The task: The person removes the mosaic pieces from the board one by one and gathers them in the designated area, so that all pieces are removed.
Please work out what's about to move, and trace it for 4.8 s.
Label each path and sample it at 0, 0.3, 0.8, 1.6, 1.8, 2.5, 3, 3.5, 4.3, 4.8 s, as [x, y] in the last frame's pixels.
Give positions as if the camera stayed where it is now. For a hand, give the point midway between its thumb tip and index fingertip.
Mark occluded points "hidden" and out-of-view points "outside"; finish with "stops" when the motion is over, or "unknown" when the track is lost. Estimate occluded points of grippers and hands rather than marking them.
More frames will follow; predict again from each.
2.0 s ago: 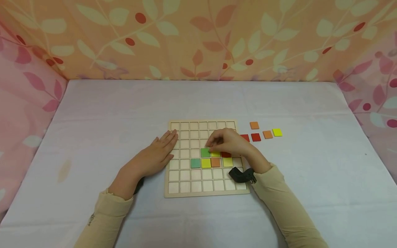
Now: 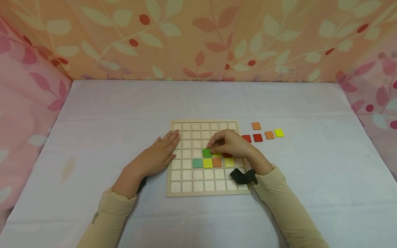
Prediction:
green square tile: [207, 153] [207, 153] [207, 153] [209, 152] [211, 152] [217, 150] [222, 149] [226, 149] [230, 148] [232, 148]
right hand: [208, 151] [207, 151] [208, 152] [210, 149] [211, 149] [217, 148] [222, 147] [226, 146] [232, 146] [233, 146]

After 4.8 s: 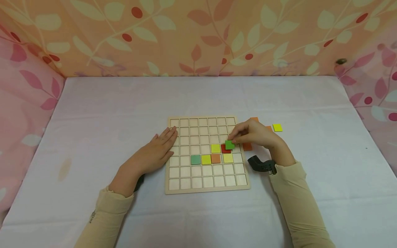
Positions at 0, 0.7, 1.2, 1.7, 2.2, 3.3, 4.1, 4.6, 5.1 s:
green square tile: [230, 145] [233, 144] [238, 145] [245, 145] [253, 143] [258, 145] stops
right hand: [230, 142] [234, 140] [240, 142] [246, 143] [255, 141] [259, 142] stops

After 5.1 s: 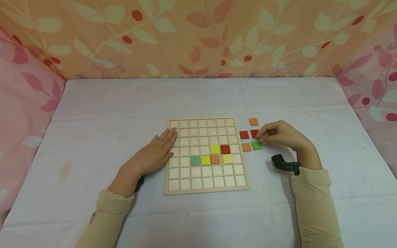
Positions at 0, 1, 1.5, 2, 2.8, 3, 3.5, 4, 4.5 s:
right hand: [258, 141] [232, 143] [218, 147] [215, 148] [215, 150] [215, 150] [215, 149] [216, 149] [219, 145]

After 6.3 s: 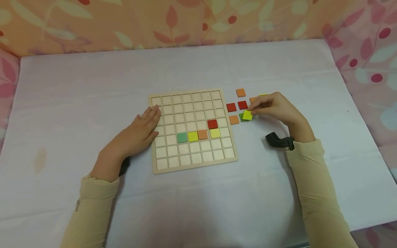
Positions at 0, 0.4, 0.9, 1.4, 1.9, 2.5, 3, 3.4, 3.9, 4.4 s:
yellow square tile: [247, 115] [253, 114] stops
right hand: [251, 111] [257, 110] [260, 111] [259, 110] [258, 110] [258, 111] [258, 111] [257, 110] [252, 112] [245, 115]

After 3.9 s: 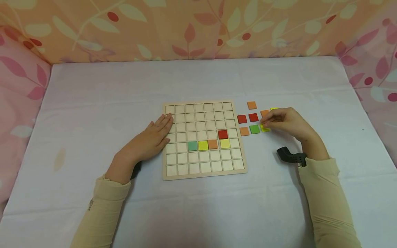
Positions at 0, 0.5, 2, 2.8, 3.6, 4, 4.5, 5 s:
red square tile: [223, 134] [223, 134] [222, 135] [223, 135] [222, 135] [226, 135] [243, 131] [267, 125]
right hand: [263, 124] [255, 126] [225, 135] [224, 136] [224, 134] [228, 133] [246, 127] [269, 122]

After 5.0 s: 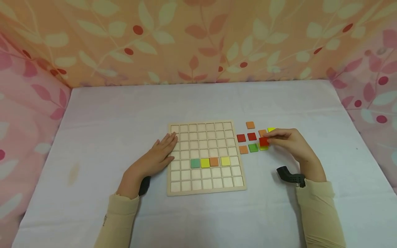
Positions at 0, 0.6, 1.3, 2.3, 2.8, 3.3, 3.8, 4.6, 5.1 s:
red square tile: [264, 142] [276, 144] [274, 145] stops
right hand: [266, 139] [278, 141] [277, 142] [278, 140] [271, 136] [239, 144] [207, 160] [194, 165] [194, 165]

